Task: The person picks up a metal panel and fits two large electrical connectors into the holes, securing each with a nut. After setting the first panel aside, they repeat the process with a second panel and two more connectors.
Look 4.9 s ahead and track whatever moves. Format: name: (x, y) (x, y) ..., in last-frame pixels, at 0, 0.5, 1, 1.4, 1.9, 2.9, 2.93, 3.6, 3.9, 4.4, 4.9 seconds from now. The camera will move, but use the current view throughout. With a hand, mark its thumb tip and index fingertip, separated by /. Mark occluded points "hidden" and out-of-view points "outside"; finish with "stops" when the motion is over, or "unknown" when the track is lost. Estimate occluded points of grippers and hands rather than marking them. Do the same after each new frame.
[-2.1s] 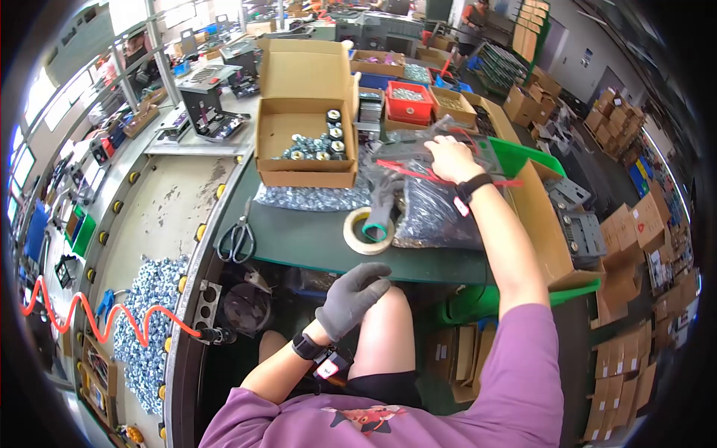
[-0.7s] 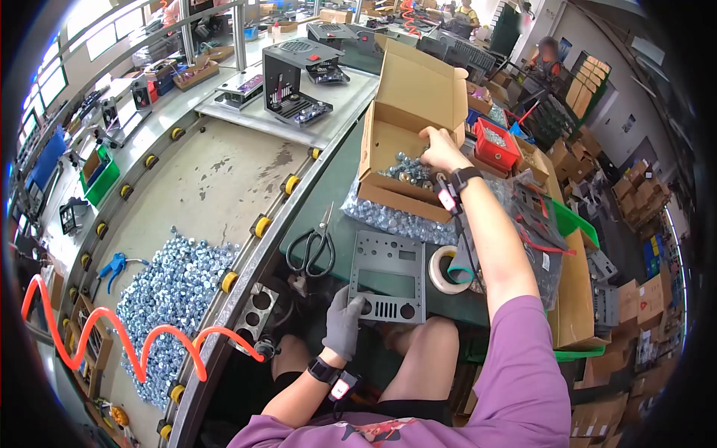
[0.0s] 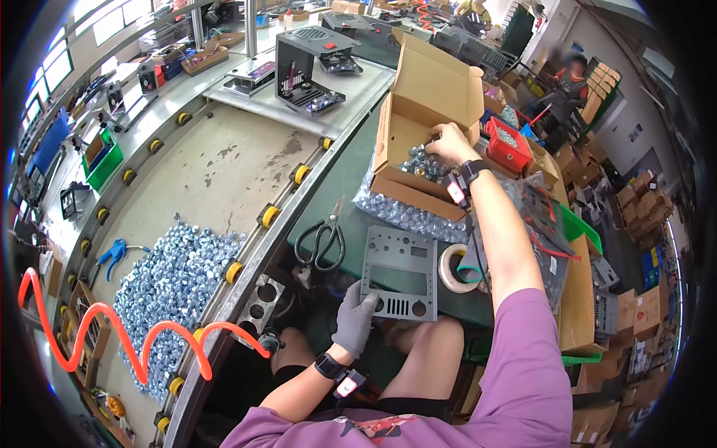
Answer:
gray metal panel: (400, 273) (398, 277) (392, 282) (392, 282) (392, 282) (392, 282) (392, 282) (392, 282) (392, 282) (391, 277) (384, 278)
black and brass connector: (436, 138) (410, 267) (434, 334) (410, 347) (414, 311) (398, 265) (396, 262) (355, 289) (355, 297) (385, 301) (381, 305)
black and brass connector: hidden (407, 247) (406, 266) stops
silver hex nut: hidden hidden hidden hidden hidden (405, 260) (406, 256) (375, 265) (365, 293) (392, 296) (384, 304)
silver hex nut: hidden (408, 246) (407, 266) stops
left hand: (373, 294)/(370, 281) (359, 298)/(347, 281) (408, 362)/(402, 334) (407, 368)/(406, 345) (410, 328)/(410, 314) (400, 281)/(401, 267) (393, 278)/(393, 263) (337, 287)/(355, 286) (340, 296)/(356, 291) (369, 304)/(387, 295) (364, 305)/(388, 305)
right hand: (426, 151)/(432, 140) (413, 282)/(406, 263) (460, 327)/(422, 309) (413, 366)/(425, 331) (418, 305)/(421, 297) (411, 269)/(418, 252) (414, 264)/(421, 247) (379, 274)/(378, 269) (362, 307)/(368, 292) (393, 304)/(397, 292) (387, 314)/(388, 302)

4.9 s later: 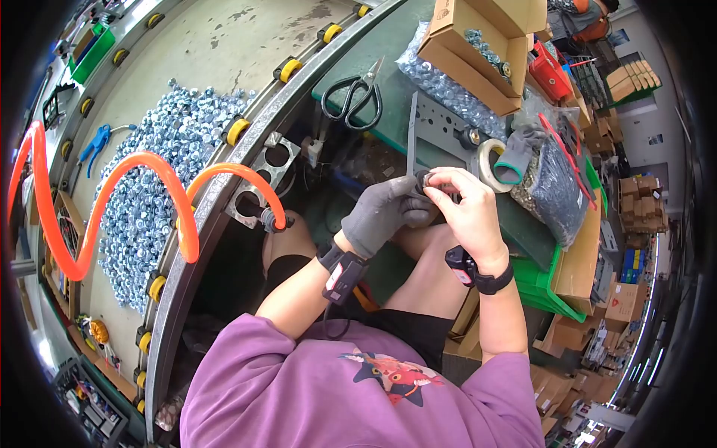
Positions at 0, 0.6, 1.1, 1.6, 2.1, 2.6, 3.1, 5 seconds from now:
black and brass connector: (423, 180) (425, 182) (427, 183) (427, 185) (427, 185) (429, 180) (409, 166) hidden
black and brass connector: (469, 137) (469, 137) (469, 137) (469, 137) (469, 137) (469, 137) (474, 134) (486, 151)
silver hex nut: (428, 179) (429, 181) (430, 182) (430, 184) (431, 181) (431, 178) (410, 165) hidden
silver hex nut: (474, 136) (474, 136) (474, 136) (474, 136) (474, 136) (474, 136) (477, 131) (496, 151)
left hand: (404, 178)/(430, 183) (411, 184)/(432, 185) (408, 183)/(432, 186) (408, 182)/(433, 183) (410, 184)/(435, 184) (408, 175)/(428, 177) (384, 159)/(408, 160) (467, 153)/(477, 150)
right hand: (430, 192)/(433, 178) (428, 187)/(432, 178) (436, 188)/(434, 175) (434, 193)/(432, 176) (430, 186)/(441, 185) (453, 187)/(446, 170) (480, 152)/(477, 138) (497, 159)/(514, 130)

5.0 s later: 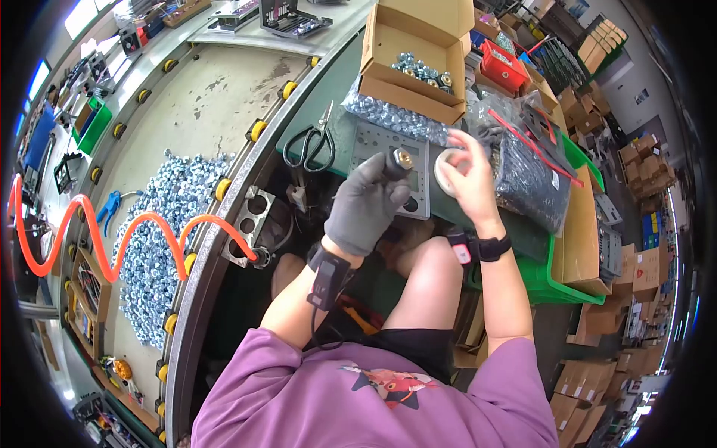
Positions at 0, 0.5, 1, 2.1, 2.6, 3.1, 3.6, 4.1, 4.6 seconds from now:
gray metal panel: (390, 166) (390, 166) (390, 166) (390, 166) (391, 176) (392, 178) (390, 180) (390, 179) (386, 184)
black and brass connector: hidden hidden hidden (360, 193) (368, 195) (370, 197) (369, 206) (372, 217) (367, 230)
black and brass connector: (399, 162) (404, 168) (400, 180) (392, 227) (413, 211) (415, 214) (415, 214) (423, 219) (421, 236)
silver hex nut: hidden hidden hidden (360, 192) (367, 194) (369, 196) (370, 205) (373, 217) (369, 230)
silver hex nut: (403, 159) (410, 163) (406, 175) (402, 218) (410, 222) (412, 228) (416, 230) (419, 217) (415, 238)
left hand: (392, 168)/(405, 164) (382, 168)/(401, 166) (380, 174)/(403, 177) (381, 224)/(397, 219) (417, 234)/(420, 221) (413, 237)/(421, 223) (397, 217)/(418, 217) (410, 234)/(424, 231) (407, 254)/(422, 243)
right hand: (436, 166)/(447, 134) (418, 173)/(424, 146) (421, 183)/(420, 171) (408, 226)/(412, 213) (413, 235)/(417, 222) (416, 244)/(421, 228) (423, 246)/(424, 230) (428, 228)/(432, 216) (431, 244)/(430, 222)

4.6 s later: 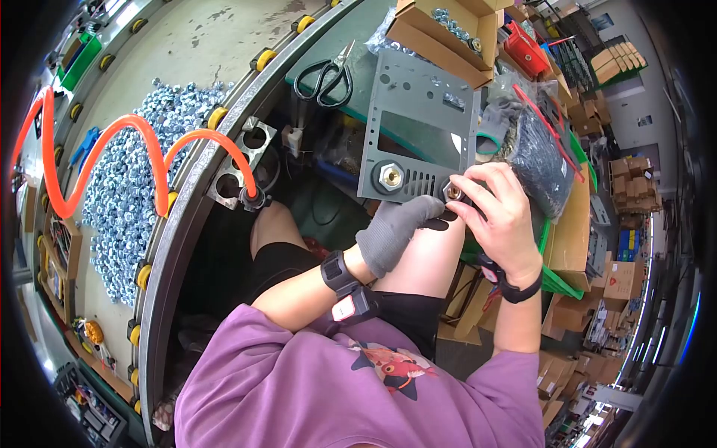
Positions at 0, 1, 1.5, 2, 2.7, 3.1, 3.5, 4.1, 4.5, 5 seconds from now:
gray metal panel: (420, 129) (404, 133) (412, 135) (458, 119) (594, 219) (596, 203) stops
gray metal panel: (551, 116) (551, 116) (551, 116) (551, 116) (551, 116) (558, 113) (568, 66) (413, 131) stops
black and brass connector: (389, 177) (393, 218) (401, 224) (452, 209) hidden hidden hidden hidden hidden hidden
black and brass connector: (451, 192) (462, 185) (471, 192) (515, 198) hidden hidden hidden hidden hidden hidden
silver hex nut: (391, 177) (398, 219) (405, 227) (452, 209) hidden hidden hidden hidden hidden hidden
silver hex nut: (454, 192) (467, 189) (475, 194) (515, 198) hidden hidden hidden hidden hidden hidden
left hand: (429, 209)/(444, 201) (446, 235)/(459, 209) (456, 239)/(469, 223) (502, 230)/(513, 222) (530, 250)/(531, 227) (513, 228)/(513, 211) (528, 166)/(543, 111) (394, 123)/(393, 118) (401, 130)/(379, 95) (391, 178)/(400, 131)
right hand: (459, 202)/(464, 178) (472, 199)/(485, 188) (488, 216)/(499, 196) (529, 252)/(546, 230) (599, 212)/(603, 211) (558, 130)/(561, 128) (620, 97)/(610, 102) (439, 27)/(449, 27) (465, 18)/(464, 18) (459, 41)/(466, 36)

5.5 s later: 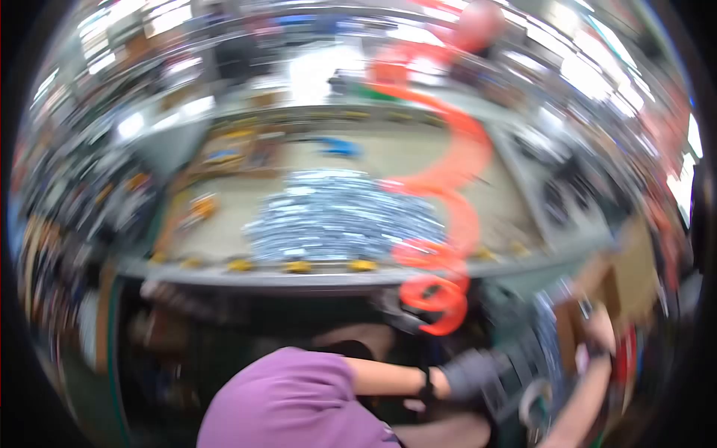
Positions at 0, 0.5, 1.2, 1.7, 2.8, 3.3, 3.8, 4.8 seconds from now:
black and brass connector: hidden hidden (553, 386) (536, 409) (534, 411) (526, 407) (529, 379) (520, 364)
silver hex nut: hidden hidden hidden hidden hidden hidden (532, 380) (526, 366)
left hand: (488, 379)/(500, 368) (484, 377)/(498, 364) (503, 386)/(513, 371) (508, 384)/(508, 372) (506, 411)/(530, 400) (510, 418)/(528, 407) (522, 379)/(529, 381) (514, 352)/(522, 363)
right hand: (583, 318)/(583, 314) (590, 323)/(600, 303) (554, 383)/(555, 378) (539, 408)/(539, 404) (518, 416)/(554, 402) (542, 406)/(548, 395) (535, 388)/(551, 382) (523, 374)/(529, 369)

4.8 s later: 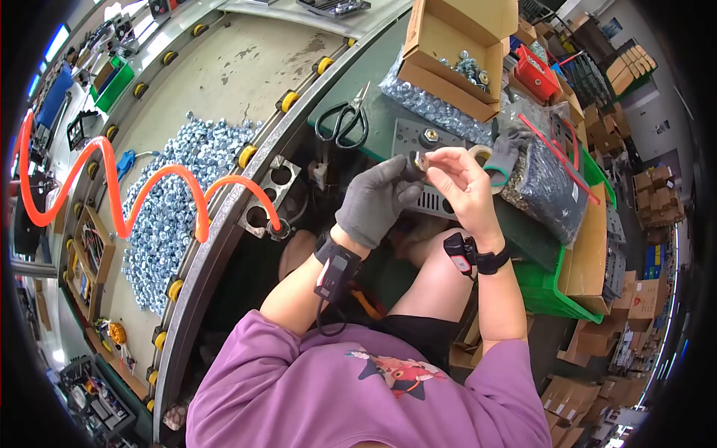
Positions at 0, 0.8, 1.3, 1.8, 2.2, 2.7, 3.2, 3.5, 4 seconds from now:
black and brass connector: (413, 165) (411, 192) (408, 191) (408, 195) (409, 195) (411, 199) (414, 205) stops
silver hex nut: (421, 161) (422, 182) (410, 188) (411, 193) (411, 192) (414, 199) (417, 205) (416, 202) (423, 207)
left hand: (392, 160)/(414, 162) (392, 191)/(413, 186) (385, 192)/(412, 189) (385, 193)/(411, 191) (388, 192)/(411, 192) (392, 195)/(416, 195) (407, 212)/(422, 205) (405, 212)/(421, 201) (409, 215)/(424, 207)
right hand: (427, 172)/(429, 160) (418, 189)/(422, 183) (413, 199)/(416, 187) (416, 203)/(413, 185) (416, 203)/(412, 185) (408, 192)/(428, 201) (413, 192)/(421, 197) (418, 210)/(418, 197) (422, 197)/(434, 202)

